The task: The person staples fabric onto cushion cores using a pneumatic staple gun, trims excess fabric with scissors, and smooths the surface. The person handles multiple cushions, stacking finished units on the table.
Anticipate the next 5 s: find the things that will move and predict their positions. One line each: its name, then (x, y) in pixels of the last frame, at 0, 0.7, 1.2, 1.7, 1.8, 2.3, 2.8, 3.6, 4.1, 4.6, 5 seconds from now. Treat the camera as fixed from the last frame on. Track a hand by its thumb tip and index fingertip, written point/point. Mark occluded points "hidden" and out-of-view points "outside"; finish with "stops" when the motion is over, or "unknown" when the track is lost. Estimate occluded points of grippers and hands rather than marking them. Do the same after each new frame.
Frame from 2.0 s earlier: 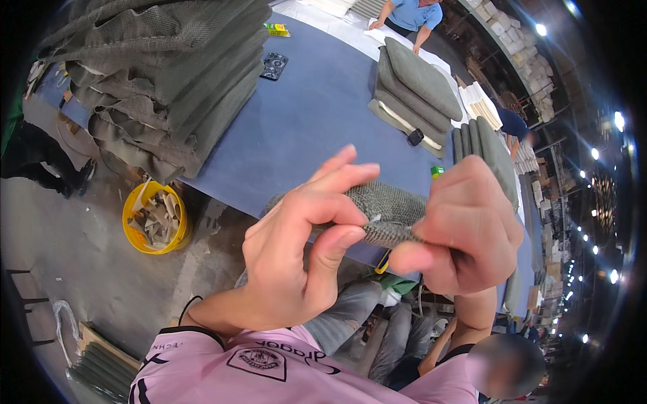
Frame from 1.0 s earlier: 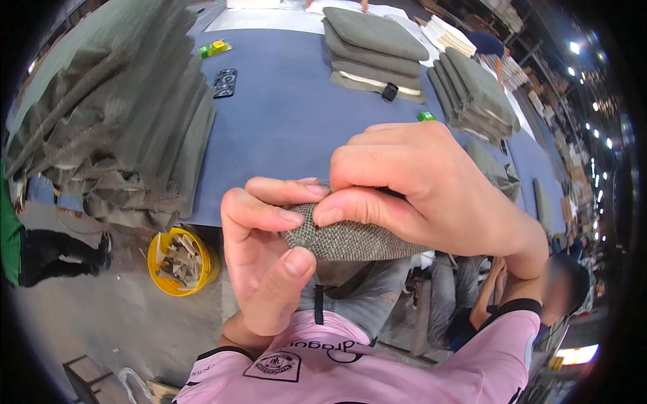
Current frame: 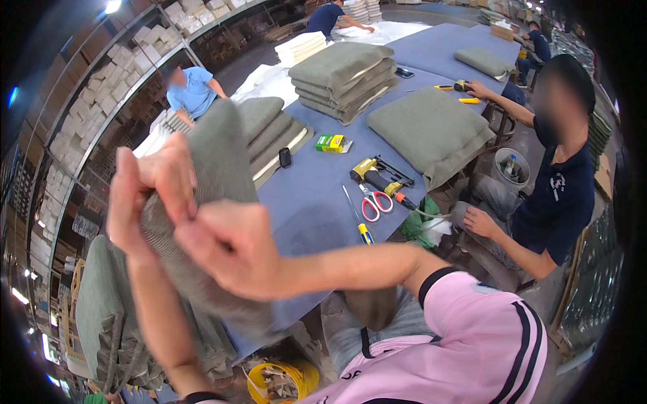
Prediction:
gray-green fabric cushion: (217, 202) (239, 244) (236, 234) (230, 222) (231, 220) (243, 238) (267, 246) (268, 253) (269, 248) stops
yellow and blue screwdriver: (362, 228) (362, 228) (362, 228) (362, 228) (362, 228) (358, 217) (352, 202) (283, 136) (348, 94) (374, 130) (412, 175)
left hand: (129, 153)/(171, 223) (300, 129)/(312, 162) (265, 140)/(291, 155) (268, 144)/(287, 155) (274, 155)/(289, 157) (282, 183)/(284, 175) (306, 219)/(303, 200) (313, 224)/(290, 222) (314, 220)/(297, 213) (310, 221)/(303, 202) (308, 222)/(305, 200)
right hand: (175, 232)/(200, 243) (279, 173)/(274, 194) (267, 166)/(282, 194) (268, 170)/(284, 196) (270, 172)/(285, 199) (291, 216)/(310, 223) (344, 195)/(347, 190) (280, 126)/(267, 118) (364, 80)/(349, 69) (380, 117)/(371, 108) (414, 177)/(424, 161)

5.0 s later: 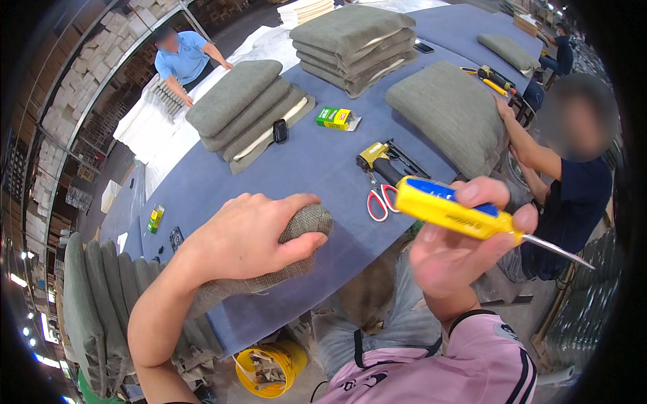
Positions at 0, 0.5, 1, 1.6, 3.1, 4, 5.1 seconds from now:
gray-green fabric cushion: (258, 271) (246, 247) (245, 248) (247, 263) (296, 274) (289, 271) (289, 273)
yellow and blue screwdriver: (480, 220) (333, 189) stops
yellow and black pneumatic staple gun: (389, 165) (389, 165) (389, 159) (349, 267) (397, 166) stops
red and white scissors: (381, 199) (381, 199) (381, 199) (381, 199) (381, 199) hidden (389, 253)
left hand: (316, 242)/(313, 205) (306, 182)/(308, 145) (310, 204)/(300, 157) (281, 217)/(294, 170) (307, 206)/(297, 192) (308, 196)/(307, 195) (364, 230)/(358, 210)
right hand: (486, 229)/(498, 202) (356, 180)/(364, 165) (382, 161)/(393, 138) (325, 287)/(327, 252) (398, 233)/(396, 205) (354, 196)/(356, 180) (380, 253)/(384, 263)

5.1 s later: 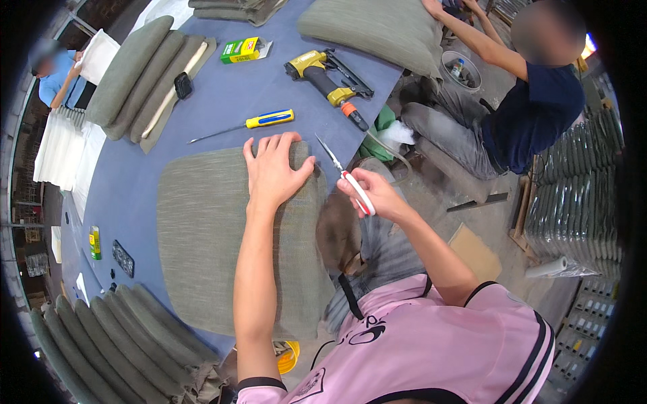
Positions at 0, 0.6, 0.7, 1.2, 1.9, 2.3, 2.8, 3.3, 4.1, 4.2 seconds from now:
red and white scissors: (348, 179) (344, 181) (342, 181) (338, 176) (346, 175) (344, 179) (352, 179) (344, 175) (341, 155) (338, 147)
left hand: (310, 160)/(295, 140) (310, 159)/(296, 140) (310, 159)/(296, 140) (310, 158)/(296, 139) (310, 158)/(296, 139) (310, 158)/(296, 139) (309, 158)/(295, 140) (306, 157)/(294, 134) (289, 157)/(291, 132) (289, 157)/(291, 132)
right hand: (337, 182)/(345, 192) (335, 175)/(343, 193) (333, 178)/(343, 193) (326, 180)/(342, 192) (333, 172)/(342, 188) (332, 183)/(344, 192) (340, 179)/(350, 191) (333, 178)/(345, 189) (340, 168)/(349, 158) (338, 161)/(346, 147)

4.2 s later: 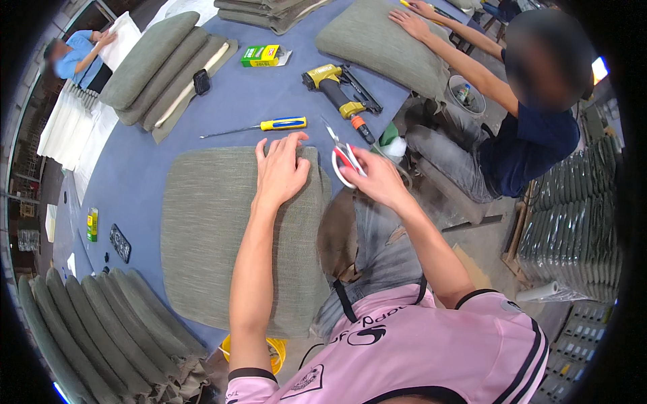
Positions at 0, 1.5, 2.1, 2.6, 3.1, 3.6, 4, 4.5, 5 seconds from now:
red and white scissors: (345, 157) (323, 123) stops
left hand: (298, 161)/(303, 138) (305, 151)/(302, 139) (295, 147)/(292, 147) (297, 145)/(293, 145) (303, 149)/(297, 148) (299, 150)/(295, 147) (298, 148)/(295, 145) stops
right hand: (344, 169)/(352, 157) (310, 141)/(311, 139) (306, 150)/(306, 144) (306, 151)/(309, 145) (309, 145)/(312, 142) (307, 146)/(310, 144) stops

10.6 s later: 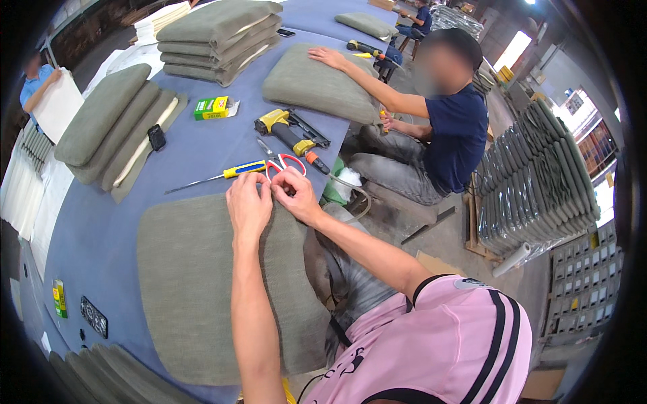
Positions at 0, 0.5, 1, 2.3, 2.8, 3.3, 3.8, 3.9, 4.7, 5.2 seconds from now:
gray-green fabric cushion: (227, 288) (228, 286) (226, 288) (215, 295) (232, 296) (246, 307) (192, 263) (207, 276) (211, 280) (208, 275)
left hand: (268, 184)/(264, 183) (270, 186)/(265, 186) (268, 187)/(263, 187) (200, 167)/(207, 156) (147, 266)/(133, 265) (201, 382)/(187, 377) (174, 313)/(130, 297) (206, 300)/(169, 291) (298, 288)/(279, 285) (282, 287)/(280, 294)
right hand: (276, 187)/(277, 184) (277, 187)/(279, 183) (276, 187)/(278, 183) (279, 152)/(276, 136) (318, 276)/(288, 261) (310, 267)/(287, 265) (275, 233)/(285, 226) (296, 261)/(304, 257) (289, 279)/(304, 282) (282, 144)/(277, 117)

